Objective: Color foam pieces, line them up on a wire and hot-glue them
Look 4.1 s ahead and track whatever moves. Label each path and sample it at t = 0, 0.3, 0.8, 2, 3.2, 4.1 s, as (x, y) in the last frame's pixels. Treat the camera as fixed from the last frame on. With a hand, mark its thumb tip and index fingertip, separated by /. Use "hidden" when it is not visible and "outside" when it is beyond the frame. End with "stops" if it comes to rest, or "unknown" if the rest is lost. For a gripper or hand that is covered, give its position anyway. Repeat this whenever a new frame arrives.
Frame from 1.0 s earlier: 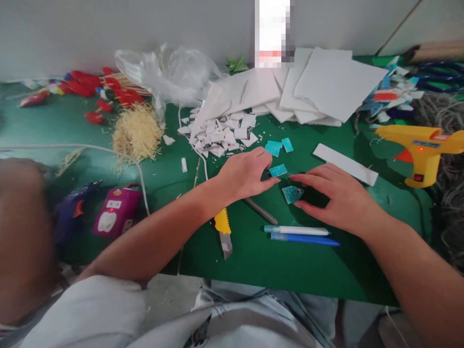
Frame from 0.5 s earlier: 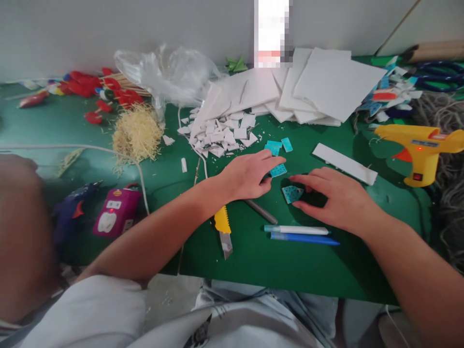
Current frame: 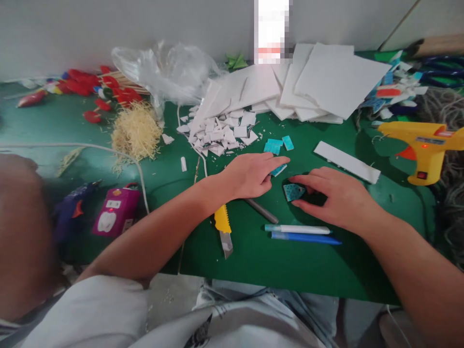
pointed foam piece, teal on one side: (294, 192) (293, 191) (297, 185) stops
rectangular foam piece, teal on one side: (279, 169) (277, 171) (272, 174) (265, 176) (280, 183) (282, 182)
left hand: (265, 175)/(283, 161) (269, 178)/(280, 166) (270, 184)/(274, 166) (261, 184)/(259, 170) (277, 190)/(273, 178) (279, 190)/(275, 178)
right hand: (294, 196)/(289, 183) (294, 195)/(288, 184) (302, 190)/(293, 178) (303, 187)/(293, 175) (297, 189)/(288, 179) (296, 189)/(288, 180)

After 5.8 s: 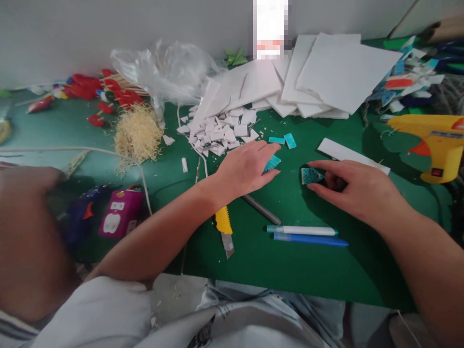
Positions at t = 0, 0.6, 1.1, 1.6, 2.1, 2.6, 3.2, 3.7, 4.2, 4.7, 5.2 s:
pointed foam piece, teal on one side: (312, 176) (312, 175) (312, 175) (312, 176) (312, 175) (311, 177) (304, 181) (307, 174) (311, 177) stops
rectangular foam piece, teal on one side: hidden hidden hidden (256, 170) (264, 166) (270, 178) stops
square foam piece, teal on one side: (273, 163) (275, 166) (275, 166) (275, 166) (275, 166) (280, 178) stops
left hand: (271, 168)/(276, 150) (274, 174)/(281, 152) (251, 174)/(256, 158) (249, 174)/(252, 164) (267, 173)/(266, 158) (271, 184)/(266, 175) (271, 183)/(268, 175) (272, 185)/(271, 172) (271, 185)/(267, 174) (278, 182)/(287, 168) (281, 165)/(288, 148)
right hand: (308, 181)/(303, 170) (307, 182)/(303, 170) (307, 180)/(303, 170) (309, 181)/(304, 169) (307, 182)/(303, 170) (308, 185)/(301, 174) (302, 190)/(297, 177) (313, 168)/(306, 171) (305, 180)/(301, 171) (307, 184)/(297, 169) (306, 184)/(298, 168)

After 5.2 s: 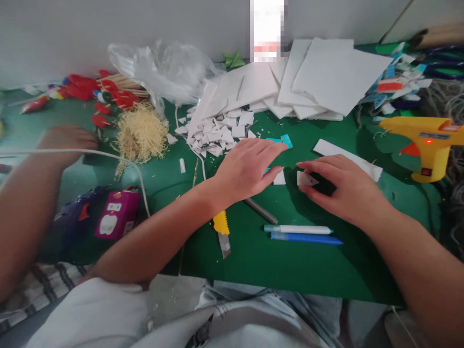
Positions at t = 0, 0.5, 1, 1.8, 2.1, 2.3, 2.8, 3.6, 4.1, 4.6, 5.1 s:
rectangular foam piece, teal on one side: (267, 178) (266, 178) (258, 171) (263, 181) stops
narrow foam strip, teal on one side: (274, 140) (274, 140) (274, 140) (274, 140) (277, 142) (267, 150) (263, 151) (275, 158) (271, 167) stops
left hand: (277, 166)/(284, 149) (266, 182)/(271, 168) (252, 166)/(251, 153) (261, 151)/(264, 143) (270, 145)/(271, 140) (270, 151)/(271, 140) (259, 153)/(254, 144) (275, 157)/(268, 165) (267, 171)/(279, 155) (264, 162)/(263, 160) (267, 169)/(272, 160)
right hand: (302, 184)/(294, 169) (302, 184)/(294, 169) (303, 184)/(294, 170) (297, 186)/(291, 169) (283, 191)/(274, 176) (283, 192)/(272, 174) (284, 182)/(274, 163) (284, 180)/(275, 164) (289, 182)/(280, 160) stops

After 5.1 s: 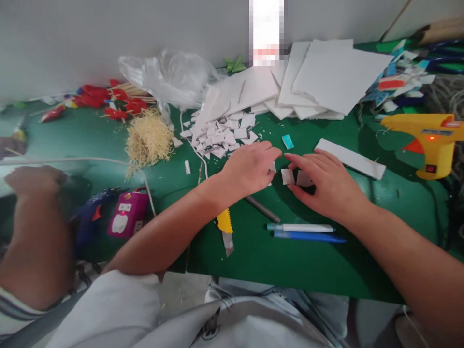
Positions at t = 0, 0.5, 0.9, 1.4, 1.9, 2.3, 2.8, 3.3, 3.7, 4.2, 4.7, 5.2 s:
notched white foam piece: hidden hidden hidden hidden hidden hidden (253, 141) (255, 145) (273, 185) (280, 192) hidden hidden
white marker with teal end: (304, 228) (304, 228) (304, 228) (301, 228) (306, 213) (303, 220) (303, 228) (312, 195) (326, 171) (319, 174) (312, 196) (304, 200)
translucent marker cap: (275, 227) (275, 227) (275, 227) (274, 227) (282, 213) (277, 220) (277, 229) (295, 185) (313, 158) (305, 163) (292, 193) hidden
blue pen: (309, 236) (309, 236) (309, 236) (305, 235) (314, 219) (312, 224) (311, 233) stops
dark grey pen: (262, 208) (262, 208) (262, 208) (268, 213) (258, 199) stops
left hand: (269, 169)/(274, 160) (275, 173)/(277, 155) (273, 142)/(288, 137) (258, 192)/(258, 175) (245, 151)/(247, 145) (245, 148)/(249, 145) (246, 148)/(248, 143) (250, 147)/(262, 132) (274, 184)/(265, 178) (269, 213)/(259, 211) (287, 197)/(279, 191) (298, 202)/(283, 206)
right hand: (291, 181)/(281, 159) (294, 180)/(287, 154) (303, 183)/(296, 162) (295, 231)/(298, 228) (305, 211)/(305, 215) (298, 217)/(298, 223) (295, 226)/(293, 232) (311, 196)/(311, 200) (322, 175)/(322, 175) (315, 178)/(317, 179) (304, 200)/(299, 198) (297, 201)/(301, 203)

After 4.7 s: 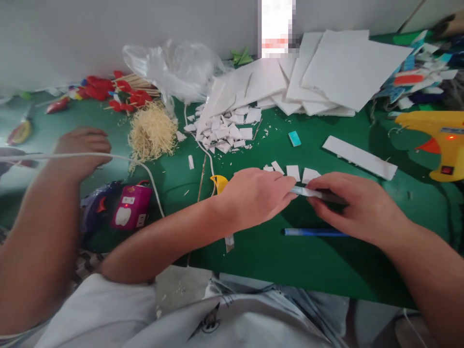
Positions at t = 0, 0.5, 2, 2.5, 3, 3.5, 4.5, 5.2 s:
white marker with teal end: (319, 194) (311, 199) (389, 198) (361, 196) (349, 196) (347, 198) (342, 194) (332, 203)
translucent marker cap: (298, 190) hidden (245, 161) stops
left hand: (293, 194)/(283, 189) (304, 200)/(288, 203) (268, 191)/(265, 186) (271, 195)/(269, 192) (271, 198)/(268, 193) (263, 176)/(264, 168) (276, 199)/(279, 191) (275, 198)/(276, 191)
right hand: (311, 198)/(305, 196) (303, 199)/(307, 202) (345, 188)/(338, 174) (323, 179)/(312, 183) (310, 190)/(306, 193) (308, 190)/(304, 193) (303, 186)/(308, 192) (303, 202)/(304, 213)

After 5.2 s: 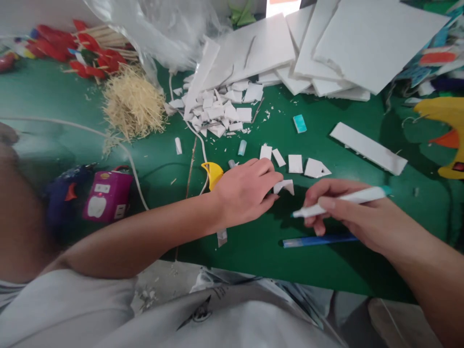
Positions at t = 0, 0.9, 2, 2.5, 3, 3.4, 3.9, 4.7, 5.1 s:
white marker with teal end: (344, 201) (351, 187) (349, 194) (349, 193) (354, 190) (353, 190) (350, 191) (350, 195) (351, 191)
right hand: (312, 200)/(308, 210) (310, 176)/(312, 181) (312, 182)/(312, 192) (311, 179)/(311, 189) (314, 176)/(313, 183) (311, 180)/(312, 186) (313, 178)/(310, 187) (310, 181)/(309, 192) (312, 177)/(310, 185)

